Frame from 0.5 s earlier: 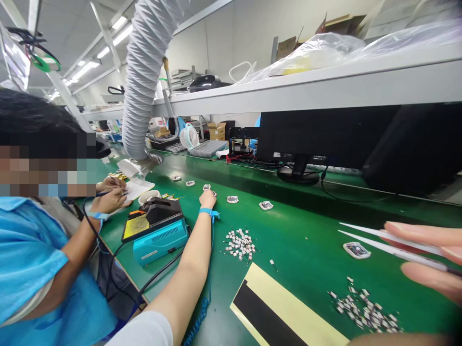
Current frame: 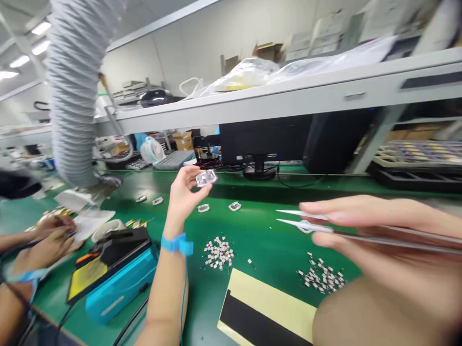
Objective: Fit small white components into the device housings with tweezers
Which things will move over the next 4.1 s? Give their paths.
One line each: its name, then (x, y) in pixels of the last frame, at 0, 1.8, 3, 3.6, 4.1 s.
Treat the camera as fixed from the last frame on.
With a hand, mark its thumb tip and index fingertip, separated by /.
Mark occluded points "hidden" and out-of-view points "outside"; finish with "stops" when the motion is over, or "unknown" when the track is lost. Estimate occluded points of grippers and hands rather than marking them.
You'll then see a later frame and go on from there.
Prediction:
purple-edged device housing: (206, 178) (300, 264) (279, 244) (278, 241) (279, 251)
left hand: (210, 186)/(200, 171) (299, 286)/(278, 241) (291, 279)/(277, 268) (287, 271)/(273, 272) (300, 291)/(276, 258)

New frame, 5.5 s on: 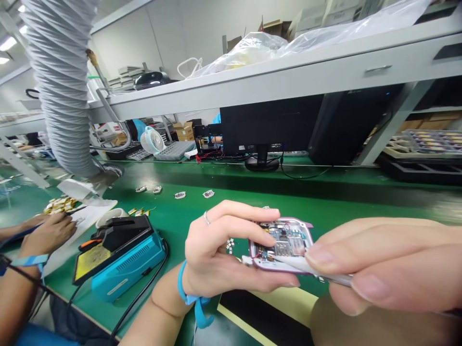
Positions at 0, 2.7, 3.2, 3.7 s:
metal tweezers with white tips: (328, 274) hidden hidden (329, 182)
white device housing: (157, 189) hidden hidden (235, 159)

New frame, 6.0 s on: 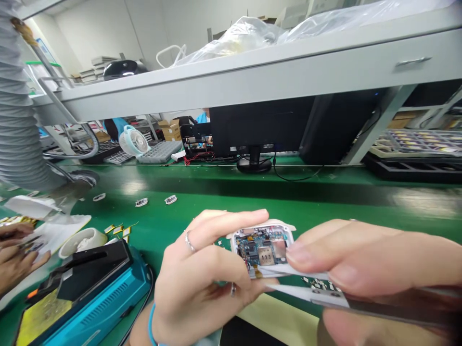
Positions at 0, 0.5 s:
left hand: (270, 276)/(246, 286) (274, 278)/(260, 285)

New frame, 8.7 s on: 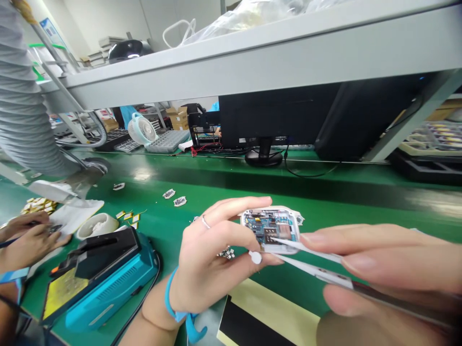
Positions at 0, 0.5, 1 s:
left hand: (277, 258)/(261, 256) (283, 272)/(257, 264) (283, 276)/(241, 272)

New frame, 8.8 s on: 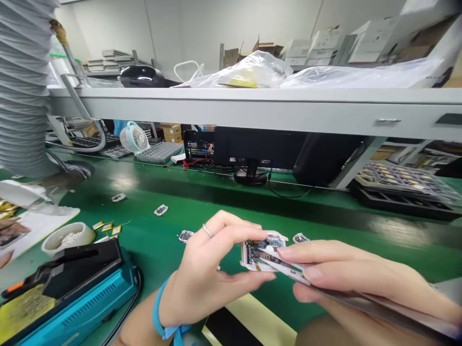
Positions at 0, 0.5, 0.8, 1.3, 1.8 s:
metal tweezers with white tips: (332, 288) (311, 273) (300, 265) stops
white device housing: (264, 252) (256, 237) (254, 242) (255, 238) (254, 242)
left hand: (270, 276)/(270, 236) (255, 253)/(245, 253) (259, 265)/(239, 265) (260, 261)/(240, 258) (256, 263)/(241, 269)

